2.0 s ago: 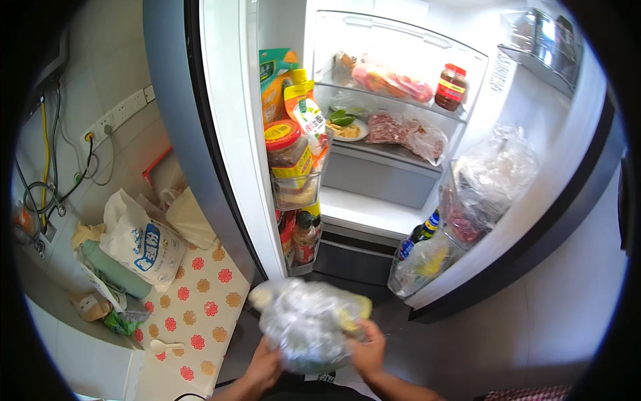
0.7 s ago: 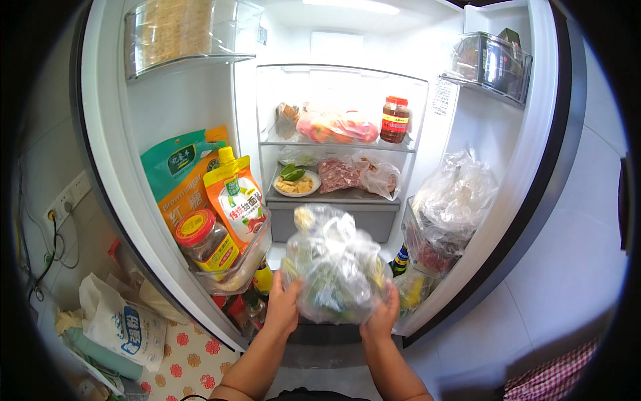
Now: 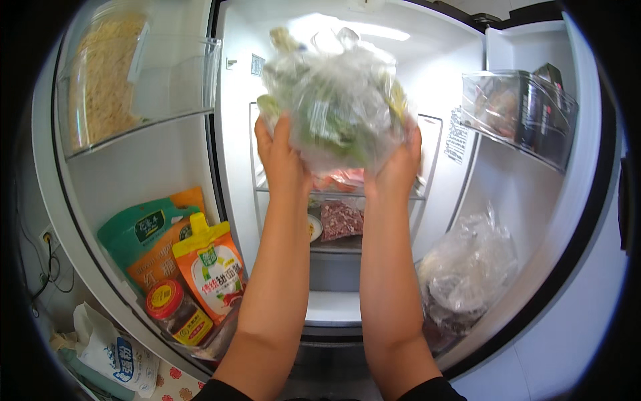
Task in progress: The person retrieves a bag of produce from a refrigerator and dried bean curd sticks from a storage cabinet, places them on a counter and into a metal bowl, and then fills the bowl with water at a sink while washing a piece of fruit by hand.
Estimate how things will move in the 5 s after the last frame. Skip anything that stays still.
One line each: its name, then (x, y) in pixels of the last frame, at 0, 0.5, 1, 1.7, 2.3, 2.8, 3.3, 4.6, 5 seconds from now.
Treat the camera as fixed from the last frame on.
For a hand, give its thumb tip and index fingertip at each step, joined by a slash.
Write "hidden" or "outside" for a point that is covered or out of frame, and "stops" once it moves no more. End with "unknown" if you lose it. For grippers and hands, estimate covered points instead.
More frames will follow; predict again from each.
clear bag of vegetables: (335, 100) (320, 78) (323, 71) (321, 80) (323, 77) (323, 77) (323, 77) hidden hidden
plate of tofu and green pepper: (312, 228) (312, 228) (312, 228) (312, 228) (312, 228) (294, 234) (312, 266) outside outside
left hand: (286, 118)/(278, 106) (303, 88)/(284, 85) (289, 71)/(296, 74) (278, 104)/(284, 106) (278, 269)/(280, 268) (279, 264)/(279, 264) (295, 282)/(294, 282) outside outside
right hand: (390, 127)/(400, 112) (357, 93)/(360, 82) (358, 75)/(357, 75) (340, 78)/(348, 81) (313, 253)/(314, 254) (310, 241)/(310, 251) (334, 280)/(332, 285) outside outside

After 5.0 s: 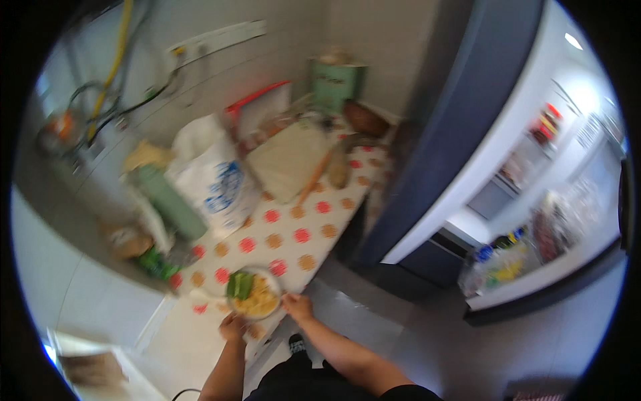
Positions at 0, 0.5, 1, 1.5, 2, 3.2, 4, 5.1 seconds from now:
plate of tofu and green pepper: (253, 293) (315, 241) (315, 241) (315, 241) (315, 241) outside hidden hidden
left refrigerator door: (466, 140) (430, 95) (447, 74) (448, 79) (469, 92) hidden hidden hidden
right refrigerator door: (566, 241) (596, 228) (574, 161) (566, 151) (568, 153) hidden hidden hidden
left hand: (240, 312)/(235, 311) (407, 213)/(397, 192) (453, 221)/(456, 198) (473, 207)/(482, 190) (475, 201)/(481, 183) outside unknown
right hand: (290, 297)/(291, 296) (534, 310)/(539, 312) (490, 268)/(511, 271) (476, 212)/(494, 207) (458, 204)/(474, 197) (239, 391)/(240, 383) unknown

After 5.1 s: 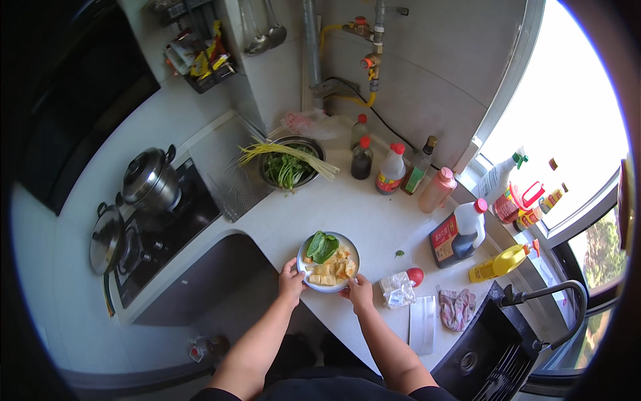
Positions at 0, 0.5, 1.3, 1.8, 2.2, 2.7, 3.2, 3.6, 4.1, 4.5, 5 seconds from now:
plate of tofu and green pepper: (329, 261) (339, 224) stops
metal bowl of greens and scallions: (291, 164) (291, 164) (290, 164) (287, 209) (391, 358) (434, 359) (455, 332) (453, 318) stops
thin plastic bag with red print: (311, 124) (311, 124) (311, 124) (311, 124) (311, 124) (311, 124) (311, 124) (311, 124) (311, 124) (323, 172) (302, 163)
left hand: (305, 272)/(297, 259) (314, 232)/(313, 219) (268, 187)/(269, 189) (248, 229)/(250, 236) (329, 344)/(329, 349) (387, 353)/(384, 358) (414, 338)/(412, 342) (416, 332)/(416, 336) (341, 248)/(323, 234) (309, 179)/(309, 189) (294, 189)/(294, 187)
right hand: (350, 278)/(347, 275) (353, 250)/(352, 248) (309, 206)/(312, 209) (309, 258)/(304, 259) (378, 394)/(374, 388) (409, 376)/(418, 373) (390, 356)/(399, 350) (438, 366)/(441, 362) (440, 351)/(454, 342) (332, 213)/(347, 204) (306, 176)/(318, 170)

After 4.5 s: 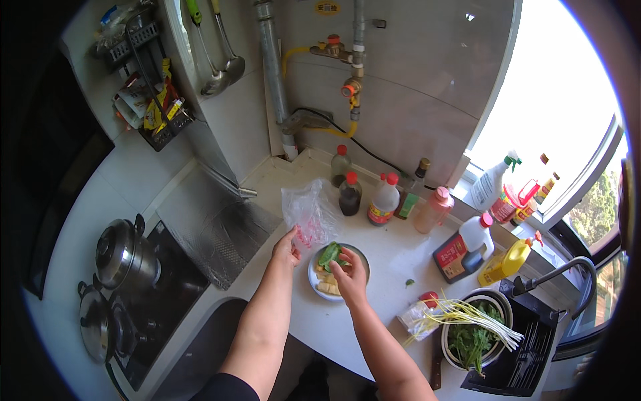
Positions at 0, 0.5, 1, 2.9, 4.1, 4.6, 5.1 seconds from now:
thin plastic bag with red print: (309, 216) (289, 221) (355, 338) outside outside outside outside
left hand: (295, 227)/(297, 236) (285, 248)/(285, 246) (339, 345)/(351, 296) outside outside outside outside
right hand: (332, 264)/(345, 250) (294, 229)/(304, 217) (377, 373)/(368, 337) outside outside outside outside

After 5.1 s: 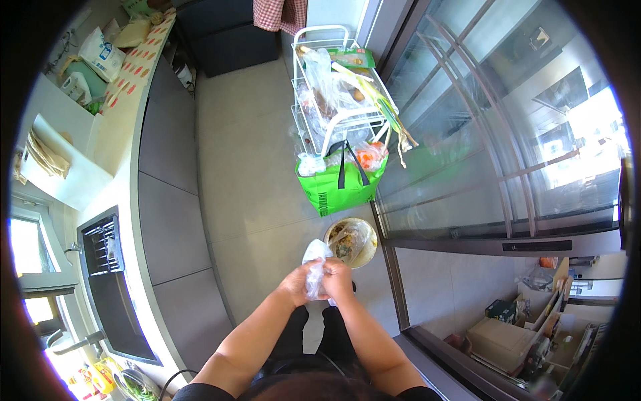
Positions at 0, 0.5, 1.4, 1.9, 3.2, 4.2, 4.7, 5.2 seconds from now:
thin plastic bag with red print: (317, 269) (319, 210) (312, 182) (307, 171) hidden hidden hidden hidden
dark-framed glass cabinet door: hidden hidden hidden hidden (549, 74) (511, 16) (537, 37) (535, 82)
left hand: (313, 258)/(324, 263) (317, 220)/(322, 217) (304, 191)/(303, 183) (305, 195)/(304, 189) (539, 205)/(534, 198) (520, 82)/(517, 77) (542, 123)/(538, 122) (543, 168)/(539, 164)
right hand: (324, 271)/(320, 264) (311, 216)/(324, 198) (311, 191)/(311, 192) (326, 214)/(333, 194) (549, 244)/(547, 242) (530, 89)/(527, 84) (547, 114)/(544, 112) (550, 167)/(551, 154)

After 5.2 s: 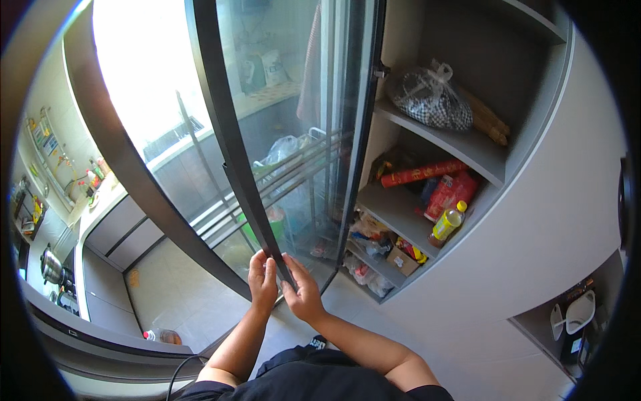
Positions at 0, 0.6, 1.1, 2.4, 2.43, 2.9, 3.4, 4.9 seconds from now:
white cabinet door: (536, 221) (536, 221) (572, 200) (593, 323) (592, 329) (590, 341) (575, 342) (562, 344)
crumpled grayish plastic bag: hidden hidden hidden (477, 268) (477, 268) (477, 268) (477, 268) (459, 264)
left hand: (272, 260)/(270, 251) (388, 263)/(371, 231) (475, 259)/(464, 235) (451, 398)/(464, 391) outside/(464, 397) outside (466, 279)/(473, 269) (464, 264)/(470, 267)
right hand: (288, 283)/(289, 256) (435, 227)/(438, 216) (473, 238)/(477, 224) (462, 400)/(468, 394) outside/(470, 399) outside (513, 380)/(526, 381) (465, 271)/(471, 264)

